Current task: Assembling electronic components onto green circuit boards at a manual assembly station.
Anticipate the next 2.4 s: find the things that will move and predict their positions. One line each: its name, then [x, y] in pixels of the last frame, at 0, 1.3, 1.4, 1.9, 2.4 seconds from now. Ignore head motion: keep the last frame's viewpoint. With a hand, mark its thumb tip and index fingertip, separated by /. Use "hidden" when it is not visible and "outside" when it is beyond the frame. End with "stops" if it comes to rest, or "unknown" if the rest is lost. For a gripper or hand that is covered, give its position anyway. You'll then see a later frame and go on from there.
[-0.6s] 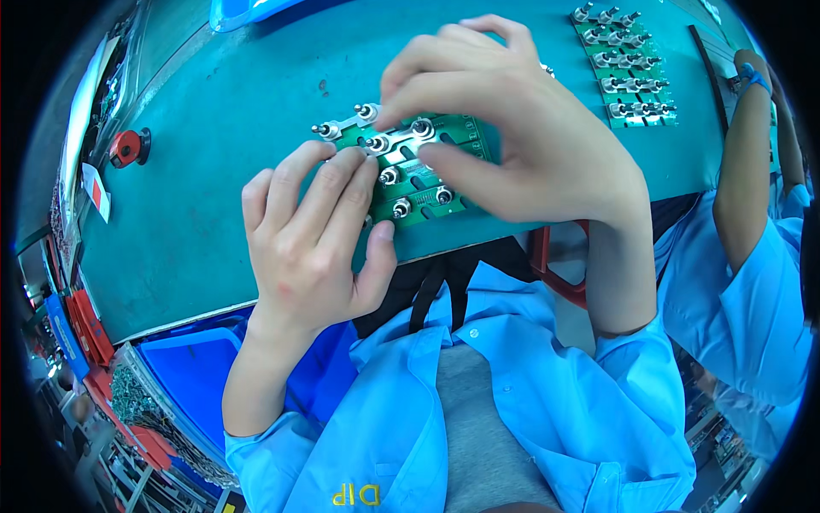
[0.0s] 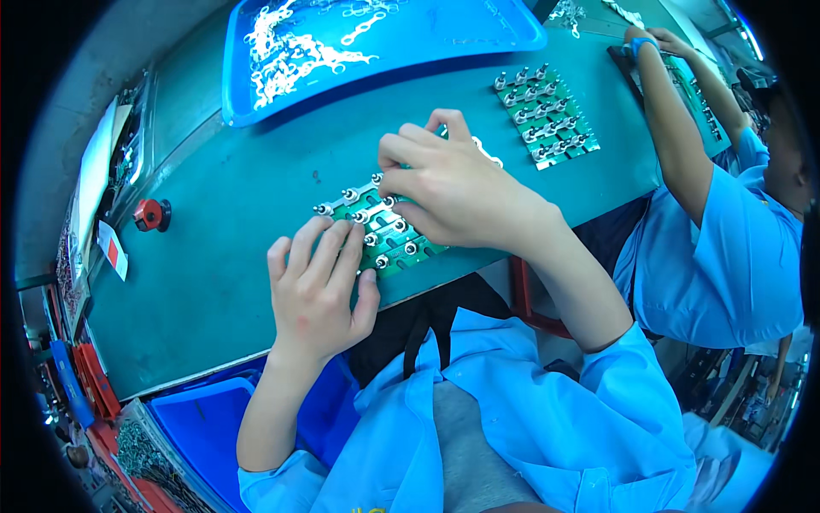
silver metal link plate: hidden [360, 96] [344, 127] [361, 228] [360, 237]
left hand: [364, 271]/[359, 228] [350, 144]/[325, 82] [347, 157]/[333, 108] [342, 250]/[354, 243] [342, 251]/[343, 236]
right hand: [402, 197]/[397, 192] [367, 84]/[352, 89] [359, 118]/[337, 122] [384, 205]/[385, 205] [393, 231]/[403, 229]

